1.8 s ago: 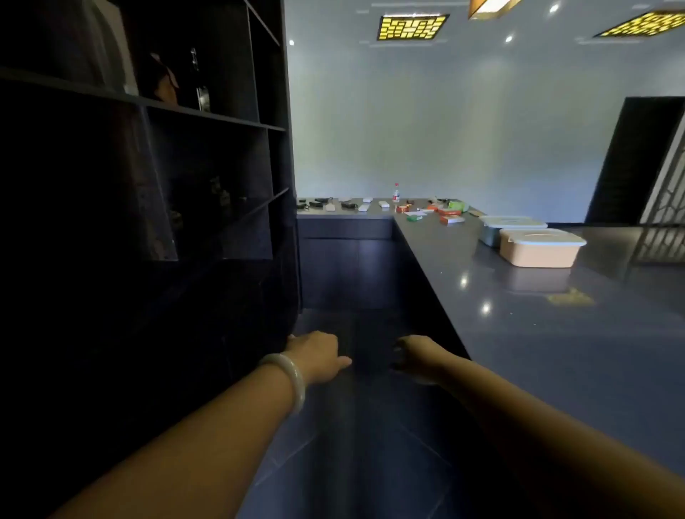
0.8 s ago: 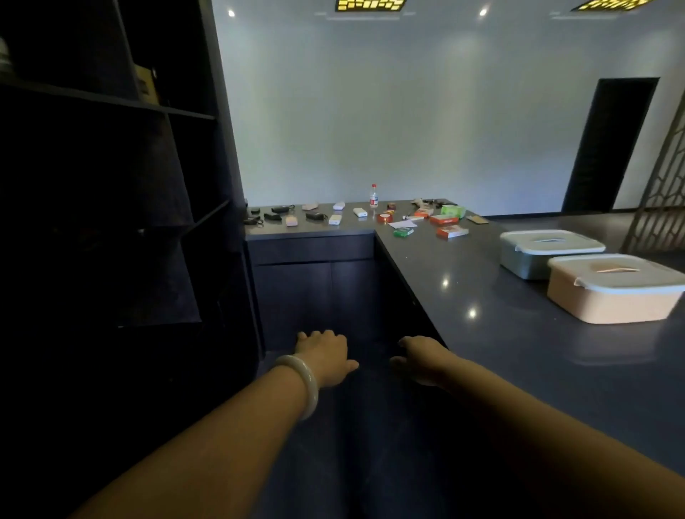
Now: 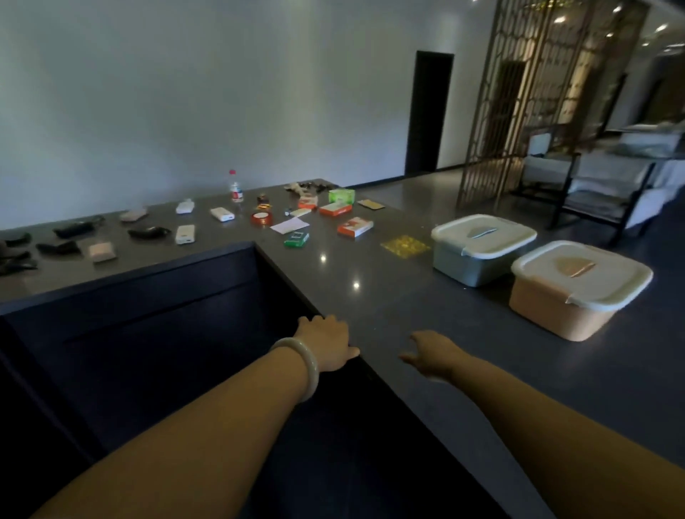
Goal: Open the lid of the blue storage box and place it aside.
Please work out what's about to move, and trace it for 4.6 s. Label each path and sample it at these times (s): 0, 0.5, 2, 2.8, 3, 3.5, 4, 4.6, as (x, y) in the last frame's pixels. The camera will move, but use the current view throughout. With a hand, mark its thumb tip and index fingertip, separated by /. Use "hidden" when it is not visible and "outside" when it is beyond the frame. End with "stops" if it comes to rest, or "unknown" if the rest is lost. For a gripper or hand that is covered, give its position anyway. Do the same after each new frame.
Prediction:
blue storage box: (474, 263) (474, 263) (453, 257) (368, 252) (341, 247) (315, 243) (304, 242) (304, 242)
white lid with blue handle: (484, 234) (484, 234) (470, 234) (384, 233) (358, 229) (333, 226) (325, 223) (325, 223)
left hand: (358, 348)/(339, 332) (406, 266)/(398, 257) (456, 225)/(456, 219) (378, 226)/(381, 218) (355, 224)/(359, 215) (335, 226)/(340, 218) (331, 231)/(343, 224) (336, 231)/(348, 224)
right hand: (398, 355)/(412, 333) (435, 272)/(451, 265) (491, 240)/(516, 244) (407, 241)/(429, 245) (380, 239)/(402, 243) (357, 239)/(378, 243) (355, 239)/(378, 243) (332, 235)/(352, 230)

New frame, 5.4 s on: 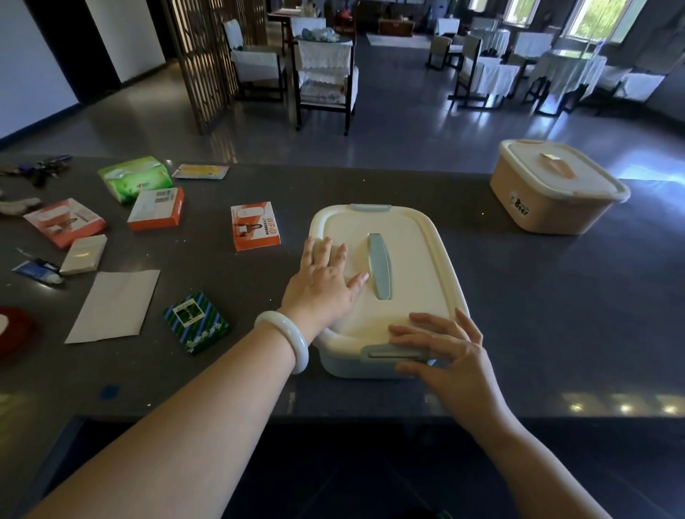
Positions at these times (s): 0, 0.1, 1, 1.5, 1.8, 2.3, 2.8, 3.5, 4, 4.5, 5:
white lid with blue handle: (380, 273) (380, 273) (380, 273) (380, 273) (380, 273) (380, 273) (383, 283) (487, 255) (543, 302) (518, 328) (505, 309)
left hand: (364, 271)/(344, 240) (364, 271)/(344, 240) (365, 252)/(349, 224) (365, 252)/(351, 223) (366, 252)/(350, 223) (367, 251)/(349, 224) (341, 279)/(303, 254) (451, 241)/(403, 204) (527, 292)/(483, 262) (511, 324)/(471, 295) (527, 301)/(497, 275)
right hand: (391, 365)/(390, 341) (392, 367)/(389, 340) (383, 229)/(390, 211) (376, 207)/(376, 218) (374, 200)/(376, 219) (414, 248)/(430, 227) (429, 280)/(446, 259) (538, 252)/(552, 231) (598, 303)/(607, 285) (577, 327)/(584, 315) (569, 292)/(573, 277)

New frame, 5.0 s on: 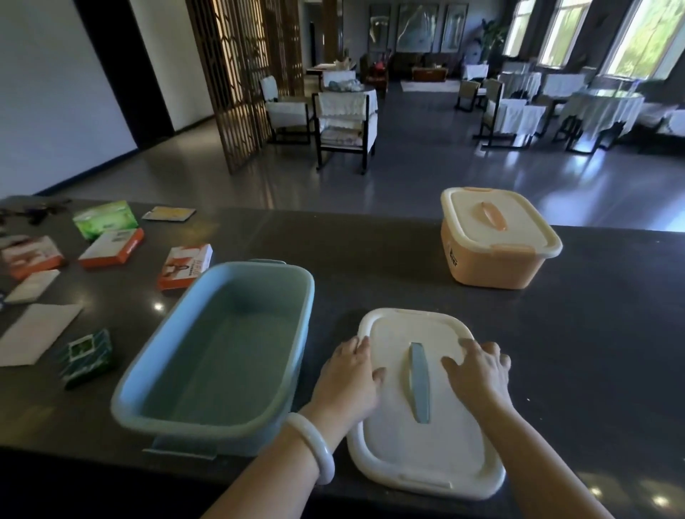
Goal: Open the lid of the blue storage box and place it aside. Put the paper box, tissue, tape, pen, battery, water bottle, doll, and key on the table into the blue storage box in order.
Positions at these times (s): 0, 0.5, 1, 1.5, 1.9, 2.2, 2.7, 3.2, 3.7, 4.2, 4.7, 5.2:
white tissue sheet: (36, 333) (36, 333) (36, 333) (36, 333) (36, 333) (36, 333) (93, 298) (97, 305) (101, 267) (183, 253) (240, 302) (251, 333)
orange and white WiFi box: (185, 266) (185, 266) (185, 266) (185, 266) (185, 266) (185, 266) (176, 285) (170, 284) (175, 238) (286, 241) (310, 260) (299, 263)
left hand: (383, 363)/(368, 331) (211, 326)/(204, 302) (36, 341)/(42, 322) (31, 319)/(26, 312) (43, 334)/(14, 316) (62, 317)/(40, 300) (92, 306)/(79, 287) (77, 303)/(77, 293) (85, 261)/(93, 252) (177, 243)/(182, 235) (225, 297)/(231, 287) (238, 332)/(240, 319)
right hand: (447, 355)/(463, 338) (266, 307)/(281, 288) (82, 303)/(106, 285) (91, 290)/(119, 279) (117, 284)/(154, 259) (140, 271)/(177, 249) (147, 299)/(195, 266) (138, 296)/(185, 269) (137, 250)/(185, 218) (249, 256)/(305, 222) (281, 278)/(333, 241) (274, 281)/(323, 240)

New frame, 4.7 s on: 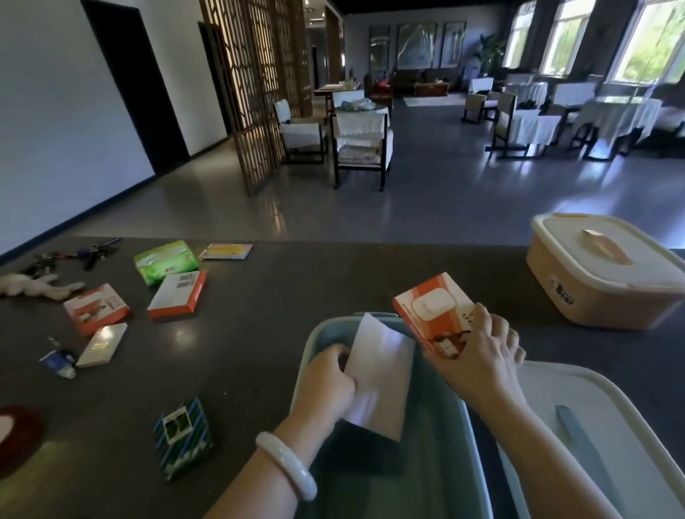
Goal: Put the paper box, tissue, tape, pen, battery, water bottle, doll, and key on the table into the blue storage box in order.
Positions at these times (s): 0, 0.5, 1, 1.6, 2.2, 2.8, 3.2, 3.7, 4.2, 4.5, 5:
white tissue sheet: (378, 376) (386, 409) (387, 417) (397, 412) (379, 402) (388, 404) (386, 404) (372, 414) (372, 414) (372, 414) hidden
orange and white WiFi box: (441, 317) (427, 320) (422, 321) (419, 322) (417, 321) (417, 323) (417, 323) (415, 319) (375, 362) (366, 382) (374, 396)
left hand: (355, 368)/(360, 354) (365, 406)/(368, 390) (376, 411)/(361, 365) (386, 454)/(385, 378) (406, 381)/(390, 383) (390, 429)/(397, 373) (383, 426)/(393, 386) (353, 360)/(368, 337) (322, 336)/(329, 330) (317, 338)/(312, 325) (316, 339)/(308, 327)
right hand: (424, 344)/(479, 298) (416, 348)/(466, 297) (411, 350)/(457, 297) (407, 352)/(454, 297) (407, 348)/(453, 296) (407, 348)/(451, 296) (407, 348)/(451, 296) (404, 346)/(448, 294) (372, 393)/(387, 325) (366, 415)/(370, 344) (381, 431)/(374, 357)

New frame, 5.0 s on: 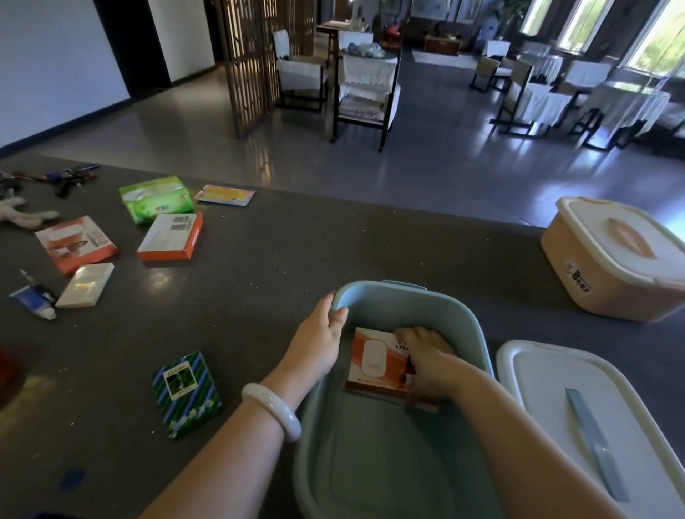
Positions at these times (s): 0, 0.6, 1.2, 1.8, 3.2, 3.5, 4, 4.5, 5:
orange and white box with QR codes: (171, 235) (171, 235) (171, 235) (171, 235) (171, 235) (171, 235) (157, 231) (149, 226) (154, 199)
orange and white WiFi box: (76, 243) (76, 243) (76, 243) (76, 243) (76, 243) (76, 243) (95, 238) (86, 232) (129, 210)
left hand: (343, 303)/(331, 288) (343, 304)/(331, 289) (342, 304)/(330, 289) (346, 305)/(334, 294) (88, 261)/(76, 244) (88, 236)/(49, 219) (118, 238)/(90, 215) (110, 242)/(47, 212) (143, 233)/(100, 176)
right hand: (399, 400)/(394, 325) (390, 398)/(400, 331) (388, 391)/(396, 334) (382, 379)/(402, 325) (114, 260)/(155, 236) (120, 234)/(172, 211) (142, 249)/(185, 211) (142, 246)/(188, 213) (169, 228)/(212, 185)

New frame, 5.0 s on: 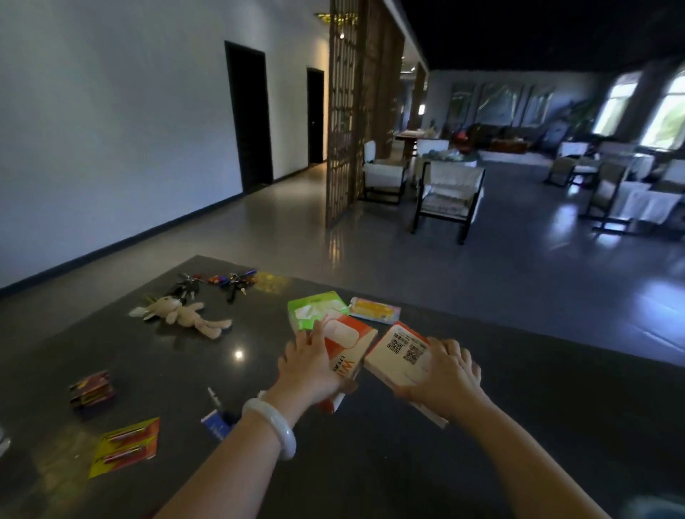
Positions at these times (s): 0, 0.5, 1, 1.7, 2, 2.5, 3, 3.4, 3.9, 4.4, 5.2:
orange and white box with QR codes: (407, 364) outside outside outside outside outside hidden hidden hidden hidden hidden
orange and white WiFi box: (342, 351) (519, 423) outside outside outside outside outside outside outside stops
left hand: (359, 382)/(320, 314) (546, 482)/(485, 366) outside/(610, 451) outside/(627, 470) outside/(628, 472) outside/(627, 472) outside outside outside outside outside
right hand: (392, 383)/(425, 331) (646, 512)/(681, 425) outside outside outside outside outside outside outside outside outside

